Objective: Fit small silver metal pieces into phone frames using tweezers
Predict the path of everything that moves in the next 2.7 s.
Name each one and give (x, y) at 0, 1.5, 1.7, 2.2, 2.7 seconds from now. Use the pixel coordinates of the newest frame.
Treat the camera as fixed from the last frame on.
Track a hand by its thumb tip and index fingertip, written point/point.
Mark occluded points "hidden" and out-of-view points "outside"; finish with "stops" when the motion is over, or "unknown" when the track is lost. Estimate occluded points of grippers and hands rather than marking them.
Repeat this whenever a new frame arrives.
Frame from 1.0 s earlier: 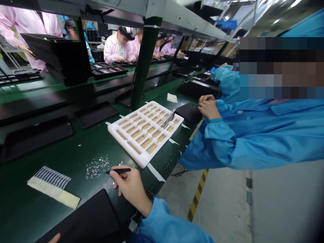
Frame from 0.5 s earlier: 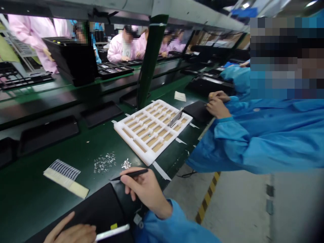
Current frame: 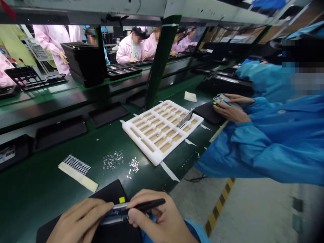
black tweezers: (140, 207) (131, 199) (131, 199) (132, 209) (131, 210)
silver phone frame with yellow tab: (114, 214) (112, 223) (111, 222) stops
left hand: (99, 213)/(114, 205) (109, 205)/(112, 204) (110, 206)/(113, 202) (111, 205)/(114, 200) (106, 207)/(110, 202)
right hand: (128, 210)/(125, 211) (119, 201)/(116, 204) (120, 201)/(117, 202) (120, 208)/(115, 203) (119, 208)/(114, 205)

